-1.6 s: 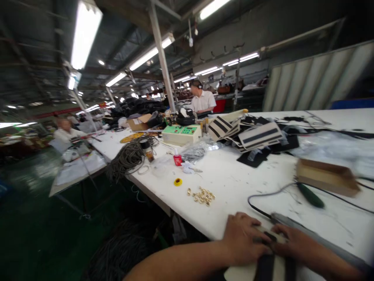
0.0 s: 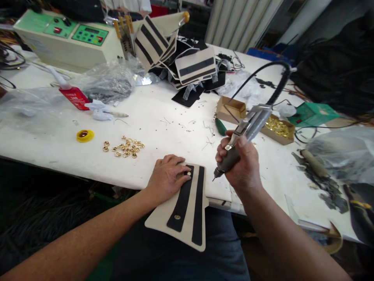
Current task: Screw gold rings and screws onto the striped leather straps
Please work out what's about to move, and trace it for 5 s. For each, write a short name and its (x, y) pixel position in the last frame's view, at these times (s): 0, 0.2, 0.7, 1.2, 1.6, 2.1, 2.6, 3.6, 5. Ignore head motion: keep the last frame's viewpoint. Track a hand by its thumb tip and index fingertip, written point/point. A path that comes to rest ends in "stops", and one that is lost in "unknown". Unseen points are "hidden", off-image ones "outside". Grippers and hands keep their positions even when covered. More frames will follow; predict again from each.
striped leather panel with wrapped handle and gold rings: (182, 208) (183, 211) (183, 214) (184, 214) (183, 215) (181, 205) (197, 208) (242, 253) (211, 220)
grey electric screwdriver: (243, 140) (237, 144) (223, 146) (219, 146) (216, 147) (207, 145) (213, 153) (224, 164) (224, 164)
left hand: (188, 176)/(190, 170) (188, 175)/(190, 170) (188, 175)/(189, 170) (189, 175)/(189, 169) (189, 175)/(188, 170) (188, 177)/(189, 167) (189, 179)/(188, 163) (219, 214)/(204, 190) (214, 230)/(209, 203)
right hand: (240, 137)/(227, 139) (205, 149)/(210, 151) (193, 151)/(201, 153) (187, 157)/(196, 156) (185, 158)/(193, 159) (188, 153)/(192, 159) (213, 158)/(216, 153) (273, 269)/(248, 245) (240, 241)/(238, 214)

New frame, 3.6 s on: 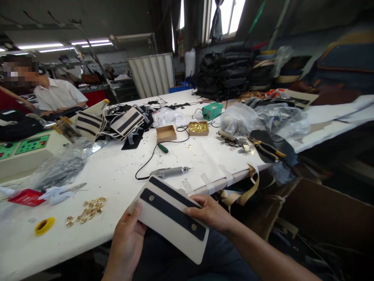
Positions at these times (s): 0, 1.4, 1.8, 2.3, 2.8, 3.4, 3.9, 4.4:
striped leather panel with wrapped handle and gold rings: (172, 218) (150, 213) (142, 208) (145, 213) (148, 218) (154, 215) (148, 216) (151, 221)
left hand: (140, 203)/(140, 197) (143, 215)/(150, 204) (149, 216)/(158, 215) (149, 217)/(157, 226) (151, 218)/(161, 218) (152, 218)/(164, 217) (126, 207)/(136, 197) (147, 217)/(153, 207)
right hand: (184, 213)/(182, 212) (169, 211)/(172, 198) (162, 221)/(160, 213) (161, 226)/(157, 225) (163, 230)/(154, 232) (165, 223)/(168, 201) (168, 230)/(167, 226) (148, 206)/(145, 201)

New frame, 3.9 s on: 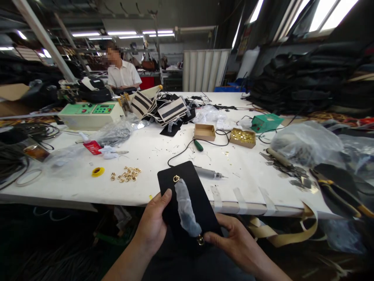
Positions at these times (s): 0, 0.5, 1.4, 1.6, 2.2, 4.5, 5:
striped leather panel with wrapped handle and gold rings: (187, 208) (191, 214) (188, 211) (188, 214) (186, 219) (207, 209) (342, 189)
left hand: (171, 190)/(178, 184) (187, 209)/(191, 202) (184, 209)/(188, 199) (183, 208)/(187, 202) (183, 202)/(188, 201) (199, 190)/(197, 194) unknown
right hand: (206, 233)/(202, 227) (191, 199)/(189, 193) (193, 197)/(190, 194) (192, 197)/(189, 195) (190, 203)/(189, 205) (236, 235)/(219, 229) (364, 170)/(347, 176)

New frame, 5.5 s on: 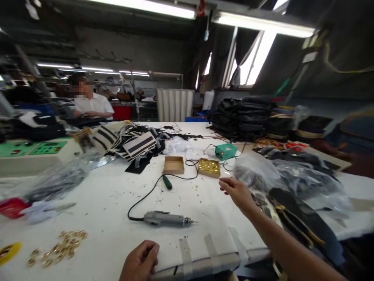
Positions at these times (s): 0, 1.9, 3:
black leather panel with wrapped handle, no rings: (138, 164) (122, 192) outside
right hand: (222, 181)/(221, 180) (115, 188)/(117, 177) (78, 236)/(77, 236)

